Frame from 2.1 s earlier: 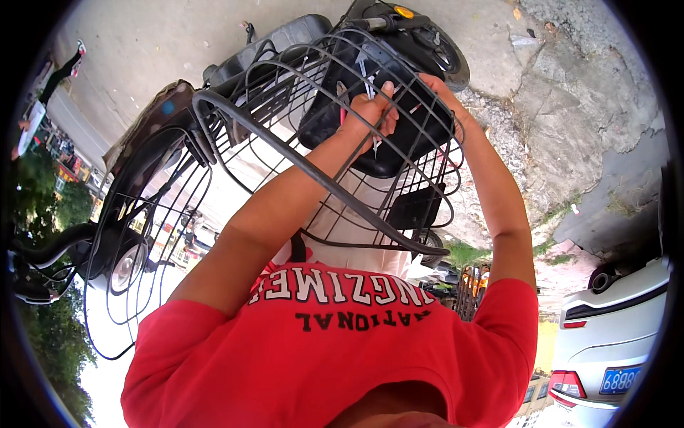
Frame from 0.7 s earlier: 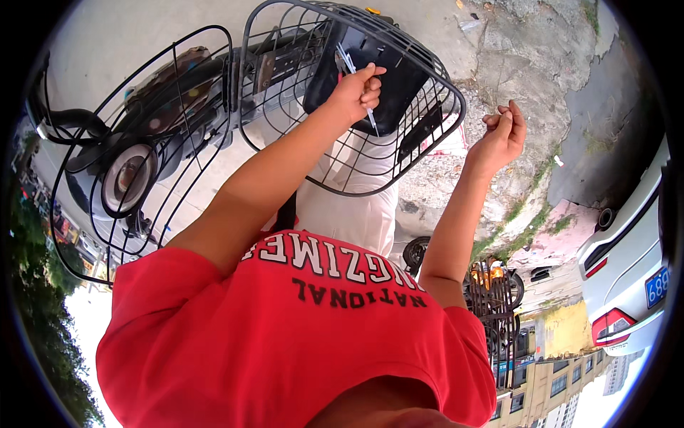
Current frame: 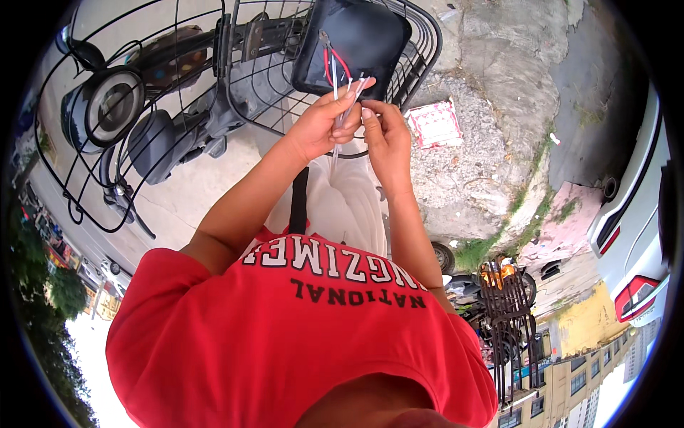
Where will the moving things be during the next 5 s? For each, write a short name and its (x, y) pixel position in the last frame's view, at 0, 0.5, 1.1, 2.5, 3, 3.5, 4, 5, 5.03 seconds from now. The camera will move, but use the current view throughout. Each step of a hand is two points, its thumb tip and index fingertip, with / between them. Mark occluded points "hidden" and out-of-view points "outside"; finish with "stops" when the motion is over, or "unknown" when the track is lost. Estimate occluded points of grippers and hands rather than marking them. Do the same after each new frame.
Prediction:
bunch of white zip ties: (340, 98) (347, 108) (322, 76) (306, 69) (305, 64) (301, 65) (298, 64) (371, 30) (370, 29)
white zip tie: hidden (364, 117) (418, 114) hidden hidden hidden (437, 63) (403, 44) (403, 45)
left hand: (351, 91)/(373, 90) (356, 111)/(371, 101) (331, 75)/(337, 84) (306, 70)/(300, 74) (305, 71)/(298, 74) (301, 73)/(294, 75) (298, 74)/(289, 77) (392, 30)/(385, 42) (391, 30)/(384, 42)
right hand: (366, 114)/(366, 107) (376, 116)/(371, 117) (433, 102)/(427, 97) (415, 37)/(423, 39) (411, 34)/(419, 36) (431, 33)/(422, 38) (440, 57)/(434, 55) (406, 49)/(403, 44) (404, 49)/(402, 43)

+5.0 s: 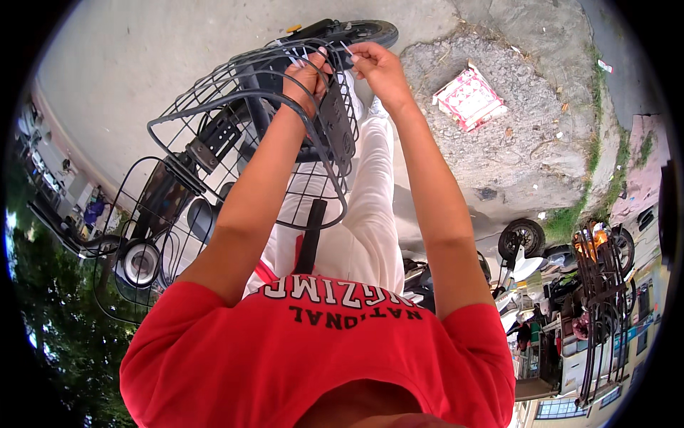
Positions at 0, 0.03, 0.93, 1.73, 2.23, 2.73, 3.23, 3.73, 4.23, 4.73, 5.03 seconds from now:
bunch of white zip ties: (300, 65) (299, 64) (306, 65) (316, 71) (280, 101) (268, 137) (328, 82) (334, 73) (339, 69) (318, 63) (318, 59)
white zip tie: (348, 52) (348, 53) (367, 62) (376, 65) (401, 75) (289, 146) (335, 77) hidden hidden hidden hidden
left hand: (323, 48)/(324, 67) (322, 49)/(323, 67) (329, 54)/(329, 61) (334, 54)/(335, 61) (291, 85)/(304, 86) (272, 126)/(291, 125) (331, 56)/(340, 62) (344, 46)/(338, 56) (344, 38)/(337, 50) (335, 41)/(332, 52) (337, 45)/(337, 52)
right hand: (354, 57)/(349, 51) (352, 57)/(348, 51) (364, 50)/(356, 47) (367, 57)/(364, 51) (413, 69)/(402, 66) (278, 138)/(286, 137) (328, 137)/(327, 125) (326, 133)/(324, 120) (332, 128)/(326, 120) (364, 38)/(359, 41) (345, 41)/(341, 41)

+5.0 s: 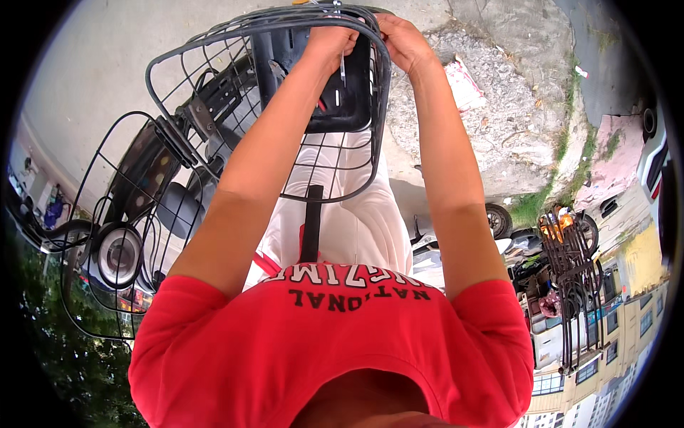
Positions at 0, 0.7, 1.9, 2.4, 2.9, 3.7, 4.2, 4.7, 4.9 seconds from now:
bunch of white zip ties: (340, 30) (323, 37) (335, 19) (337, 18) (337, 19) hidden hidden hidden hidden
white zip tie: hidden hidden (372, 14) (375, 14) (375, 14) (353, 8) (357, 7) stops
left hand: (363, 20)/(361, 26) (352, 39)/(359, 32) (370, 18)/(362, 27) (372, 16)/(364, 27) (372, 17)/(364, 27) (354, 7)/(367, 19) (347, 2)/(359, 5) (358, 6)/(364, 20) (357, 9)/(353, 24)
right hand: (371, 18)/(364, 18) (375, 16)/(369, 17) (376, 14)/(373, 10) (382, 14)/(378, 11) (381, 14)/(375, 10) (360, 8)/(357, 1) outside outside (367, 6)/(371, 4)

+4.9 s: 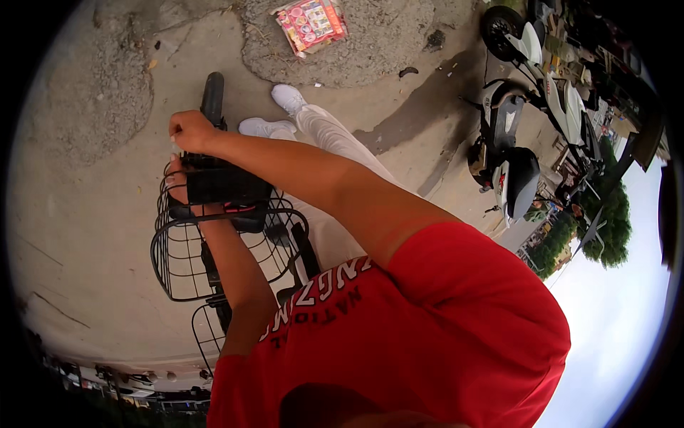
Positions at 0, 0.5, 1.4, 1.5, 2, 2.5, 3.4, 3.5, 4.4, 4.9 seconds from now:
bunch of white zip ties: hidden (186, 185) (189, 182) (188, 183) (189, 183) (191, 180) (187, 157) (191, 156) (261, 188) (255, 178)
white zip tie: (174, 143) (188, 146) (197, 134) (197, 137) (188, 147) (189, 148) (186, 145) (190, 145) hidden hidden
left hand: (172, 157)/(185, 159) (180, 169)/(191, 166) (181, 163)/(194, 162) (180, 164)/(193, 163) (183, 165)/(193, 162) (190, 160)/(197, 160) (185, 145)/(196, 155) (188, 144)/(199, 155) (271, 185)/(261, 189) (270, 175)/(263, 182)
right hand: (173, 139)/(172, 135) (180, 139)/(181, 138) (184, 127)/(184, 128) (193, 131)/(193, 131) (186, 142)/(182, 141) (186, 144)/(187, 141) (186, 143)/(190, 142) (190, 141)/(193, 142) (182, 130)/(185, 130) (178, 129)/(179, 130)

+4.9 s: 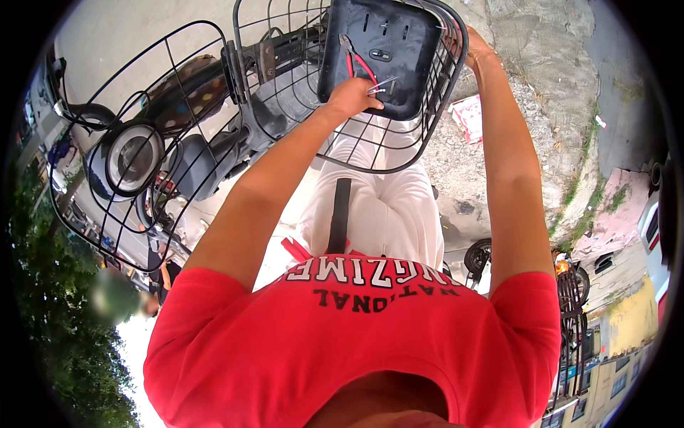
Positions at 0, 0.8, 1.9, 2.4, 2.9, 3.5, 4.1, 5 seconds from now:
bunch of white zip ties: (373, 90) (338, 102) (324, 151) (308, 146) (330, 160) (324, 156) (387, 83) (373, 78)
left hand: (380, 107)/(368, 98) (346, 82)/(365, 92) (343, 167)/(347, 163) (332, 155)/(330, 156) (349, 179)/(343, 178) (347, 167)/(346, 167) (386, 97)/(373, 89) (381, 87)/(366, 81)
right hand: (442, 25)/(438, 24) (393, 113)/(395, 96) (401, 143)/(393, 141) (397, 159)/(398, 155) (353, 191)/(351, 178) (367, 183)/(368, 178) (409, 110)/(418, 117) (404, 106)/(410, 108)

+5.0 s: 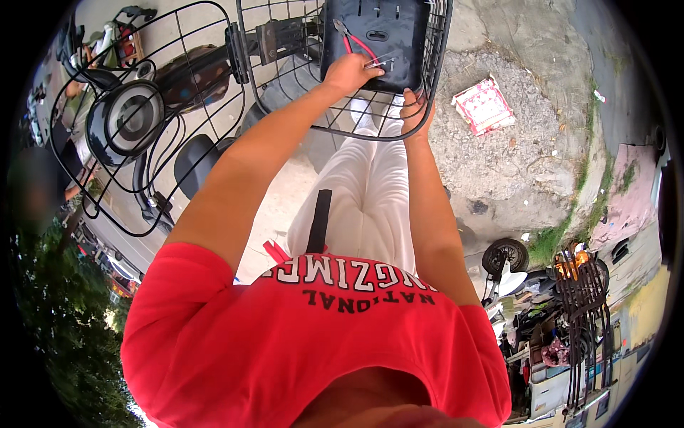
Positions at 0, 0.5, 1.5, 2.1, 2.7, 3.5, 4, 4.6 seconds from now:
bunch of white zip ties: (372, 65) (338, 52) (327, 50) (313, 39) (395, 72) (398, 62) (383, 55) hidden
white zip tie: hidden hidden hidden hidden hidden (419, 100) (416, 85) (391, 89)
left hand: (380, 73)/(365, 70) (333, 58)/(326, 58) (333, 52)/(334, 52) (335, 52)/(337, 54) (401, 84)/(385, 80) (405, 85)/(387, 75) (392, 75)/(373, 69) (372, 62)/(353, 63)
right hand: (406, 91)/(412, 94) (409, 89)/(409, 101) (407, 88)/(409, 100) (409, 89)/(410, 93) (409, 89)/(410, 94) (423, 96)/(417, 95) (402, 87)/(403, 85) (392, 96)/(386, 87)

